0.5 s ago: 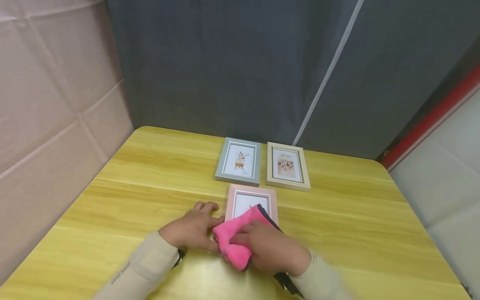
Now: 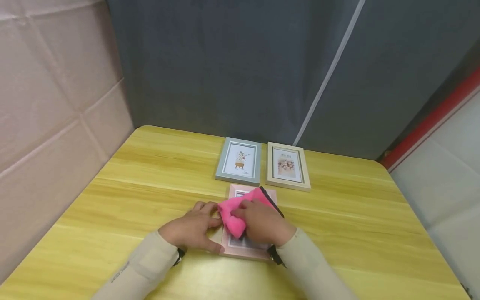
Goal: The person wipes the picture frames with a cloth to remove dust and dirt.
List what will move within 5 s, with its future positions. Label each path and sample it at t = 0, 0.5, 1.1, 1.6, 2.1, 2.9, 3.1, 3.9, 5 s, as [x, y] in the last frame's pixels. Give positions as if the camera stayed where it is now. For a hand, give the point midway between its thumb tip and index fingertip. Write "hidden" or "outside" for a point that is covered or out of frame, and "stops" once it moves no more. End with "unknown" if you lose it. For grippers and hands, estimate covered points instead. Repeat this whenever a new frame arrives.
pink cloth with dark trim: [246, 210] [246, 199] [242, 231] [246, 203] [246, 206] [247, 220] [247, 208] [253, 217] [272, 235]
left hand: [224, 239] [224, 237] [224, 241] [223, 237] [224, 238] [223, 241] [224, 236] [217, 222] [229, 218]
right hand: [237, 226] [238, 209] [234, 251] [238, 213] [242, 222] [238, 238] [239, 223] [251, 231] [270, 261]

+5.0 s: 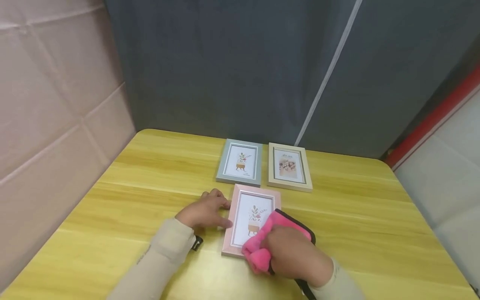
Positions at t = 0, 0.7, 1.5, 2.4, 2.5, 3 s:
pink cloth with dark trim: [273, 238] [249, 241] [246, 240] [258, 238] [250, 239] hidden
right hand: [272, 264] [245, 260] [243, 259] [256, 261] [248, 260] unknown

